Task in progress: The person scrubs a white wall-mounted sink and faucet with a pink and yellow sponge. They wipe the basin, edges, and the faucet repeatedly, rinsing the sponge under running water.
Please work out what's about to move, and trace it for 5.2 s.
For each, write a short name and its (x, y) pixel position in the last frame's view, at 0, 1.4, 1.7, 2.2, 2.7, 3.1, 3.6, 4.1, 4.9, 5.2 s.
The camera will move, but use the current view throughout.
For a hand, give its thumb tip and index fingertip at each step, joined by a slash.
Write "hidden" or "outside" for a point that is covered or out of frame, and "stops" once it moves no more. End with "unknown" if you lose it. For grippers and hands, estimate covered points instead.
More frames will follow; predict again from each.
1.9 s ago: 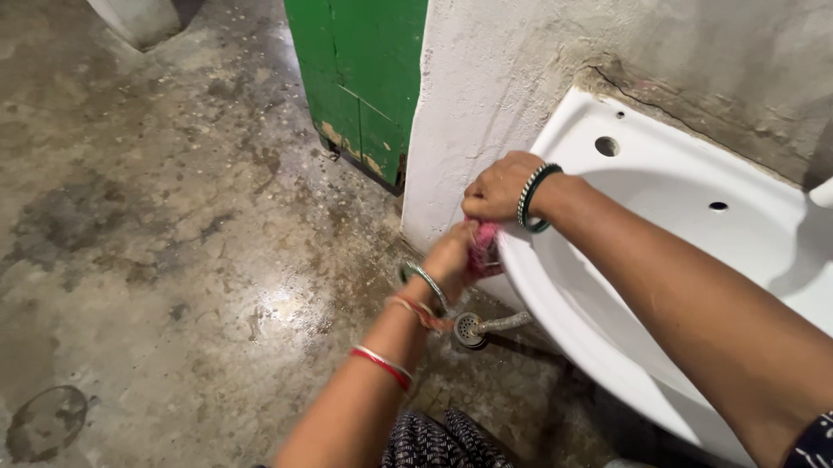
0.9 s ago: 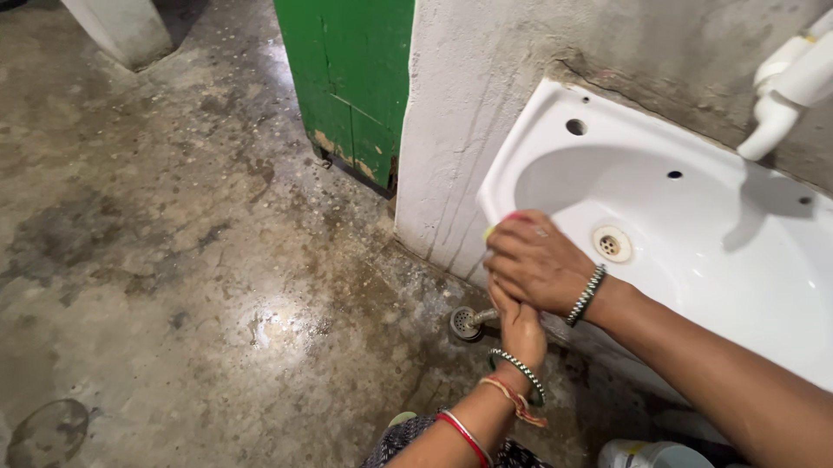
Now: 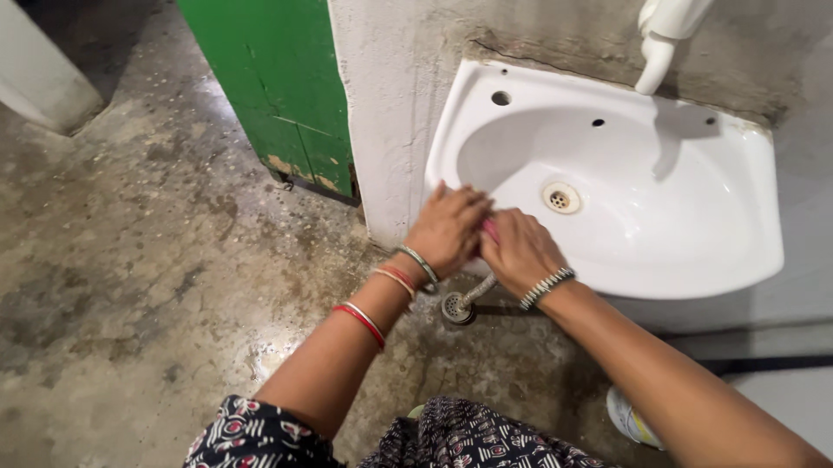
pink and yellow sponge: (488, 230) (480, 244) (553, 276) (693, 281) (756, 185) (747, 140) (752, 200) (747, 156) (765, 187) (772, 157)
left hand: (482, 228)/(491, 196) (478, 222)/(477, 194) (547, 255)/(538, 224) (681, 279)/(683, 234) (734, 207)/(754, 162) (732, 144)/(743, 122) (742, 207)/(750, 199) (732, 168)/(739, 161) (770, 176)/(785, 166) (795, 134)/(790, 129)
right hand: (487, 232)/(497, 227) (476, 260)/(488, 208) (539, 289)/(551, 240) (701, 267)/(692, 244) (740, 198)/(771, 160) (730, 149)/(767, 119) (741, 220)/(763, 202) (732, 166)/(769, 142) (784, 184)/(751, 183) (794, 129)/(779, 126)

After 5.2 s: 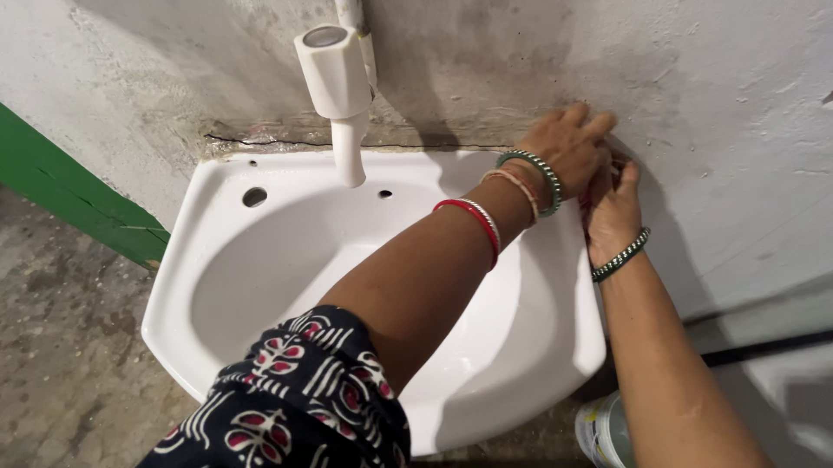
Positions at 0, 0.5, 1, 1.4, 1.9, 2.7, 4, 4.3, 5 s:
pink and yellow sponge: (588, 195) hidden hidden hidden (599, 276) (597, 299) (436, 432) (283, 420) (216, 364)
left hand: (595, 169)/(595, 160) (611, 215)/(605, 202) (619, 217)/(613, 202) (609, 222)/(612, 209) (621, 348)/(616, 336) (605, 265)/(606, 244) (421, 460)/(433, 400) (274, 437)/(292, 391) (203, 384)/(211, 335)
right hand: (602, 157)/(592, 154) (599, 212)/(600, 193) (612, 201)/(589, 194) (599, 228)/(599, 203) (628, 328)/(619, 311) (596, 267)/(589, 246) (441, 466)/(441, 411) (291, 458)/(297, 397) (237, 407)/(227, 337)

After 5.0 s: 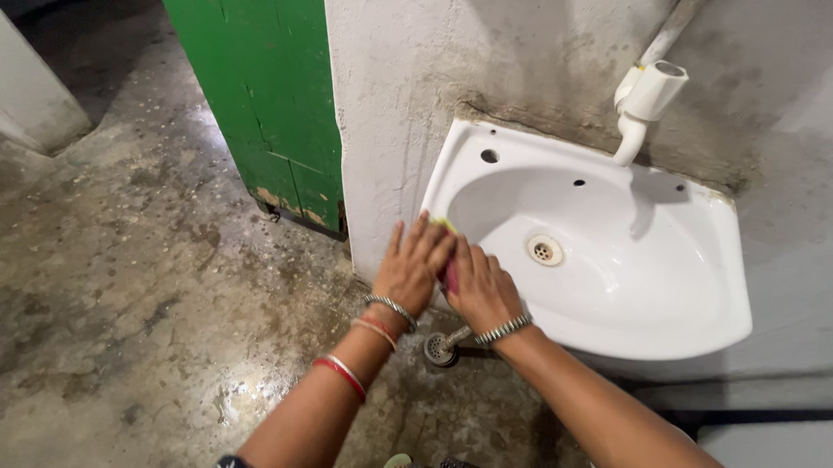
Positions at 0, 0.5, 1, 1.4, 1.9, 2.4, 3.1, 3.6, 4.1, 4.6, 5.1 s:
pink and yellow sponge: (448, 254) (421, 227) (414, 180) (458, 121) (444, 138) (474, 115) (469, 117) (465, 113) (452, 129) (436, 177) (443, 157)
left hand: (431, 266)/(455, 230) (433, 240)/(414, 226) (404, 179)/(410, 184) (465, 119)/(450, 118) (460, 151)/(431, 131) (485, 144)/(485, 108) (481, 146)/(474, 111) (477, 144)/(471, 106) (465, 148)/(451, 111) (443, 158)/(424, 169) (427, 116)/(448, 149)
right hand: (449, 291)/(465, 235) (440, 279)/(433, 227) (421, 211)/(414, 176) (454, 152)/(458, 116) (438, 174)/(444, 136) (501, 152)/(494, 120) (485, 154)/(489, 122) (485, 153)/(484, 122) (467, 151)/(458, 121) (442, 175)/(426, 160) (434, 130)/(438, 131)

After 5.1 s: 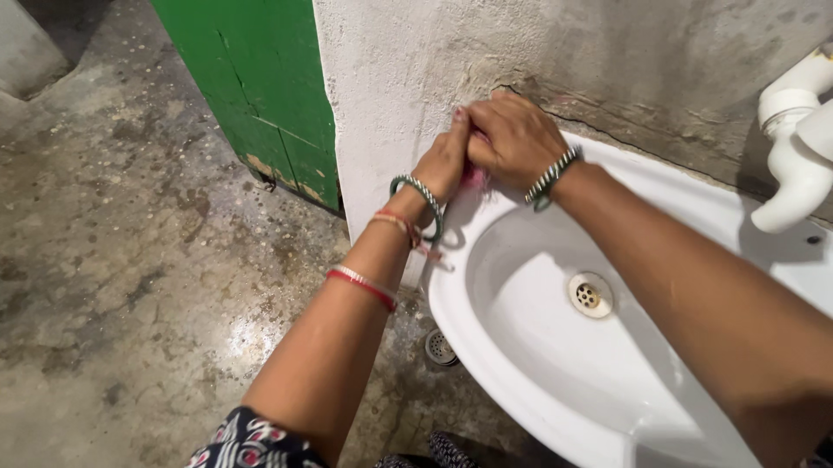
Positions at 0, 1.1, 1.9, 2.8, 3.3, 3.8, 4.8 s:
pink and yellow sponge: (475, 169) (449, 165) (446, 179) (493, 387) (454, 333) (597, 401) (611, 425)
left hand: (458, 109)/(482, 152) (440, 138)/(472, 163) (436, 156)/(467, 175) (453, 354)/(493, 344) (397, 302)/(441, 282) (604, 419)/(615, 372) (587, 416)/(604, 365)
right hand: (468, 133)/(471, 131) (449, 132)/(452, 138) (442, 145)/(444, 148) (445, 368)/(455, 353) (429, 325)/(431, 303) (591, 433)/(612, 389) (606, 458)/(625, 390)

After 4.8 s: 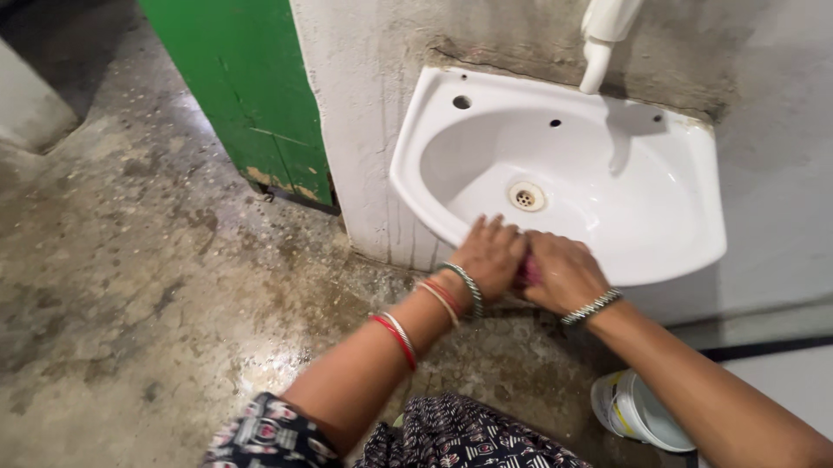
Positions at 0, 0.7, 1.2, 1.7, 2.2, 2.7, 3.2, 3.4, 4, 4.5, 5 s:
pink and yellow sponge: (527, 266) (420, 223) (496, 273) (424, 214) (435, 247) (486, 269) (678, 271) (674, 273) (505, 276) (523, 287) (425, 231)
left hand: (513, 268)/(520, 230) (423, 213)/(436, 183) (488, 272)/(500, 232) (419, 207)/(437, 177) (431, 234)/(450, 206) (478, 263)/(492, 223) (686, 295)/(655, 235) (666, 279)/(652, 236) (514, 271)/(516, 235) (534, 306)/(519, 246) (434, 193)/(440, 178)
right hand: (526, 288)/(528, 234) (414, 232)/(439, 211) (493, 290)/(512, 253) (420, 224)/(444, 205) (433, 260)/(453, 234) (482, 289)/(502, 251) (676, 246)/(662, 235) (679, 244)/(665, 237) (523, 242)/(520, 252) (535, 254)/(535, 253) (443, 196)/(443, 213)

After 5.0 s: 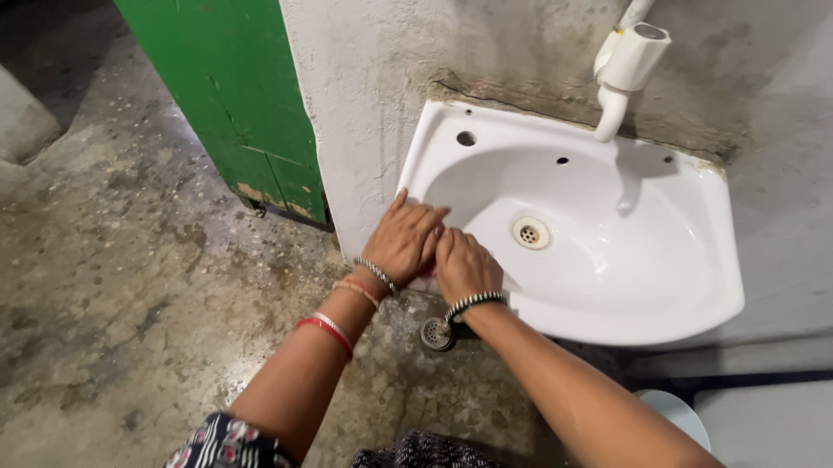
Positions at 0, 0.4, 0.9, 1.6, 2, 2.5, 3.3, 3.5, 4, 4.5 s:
pink and yellow sponge: (428, 266) (479, 297) (422, 245) (449, 268) (454, 286) (438, 263) (694, 313) (680, 312) (505, 309) (530, 326)
left hand: (438, 228)/(444, 210) (484, 258)/(481, 238) (412, 207)/(394, 176) (456, 229)/(457, 206) (464, 246)/(460, 237) (444, 229)/(446, 222) (693, 311)/(671, 273) (686, 314)/(664, 276) (504, 282)/(510, 268) (527, 298)/(519, 279)
right hand: (447, 230)/(446, 245) (488, 256)/(482, 245) (435, 235)/(443, 222) (465, 251)/(463, 252) (468, 256)/(465, 244) (451, 240)/(455, 231) (702, 292)/(681, 273) (695, 288)/(674, 271) (520, 281)/(519, 277) (543, 303)/(534, 287)

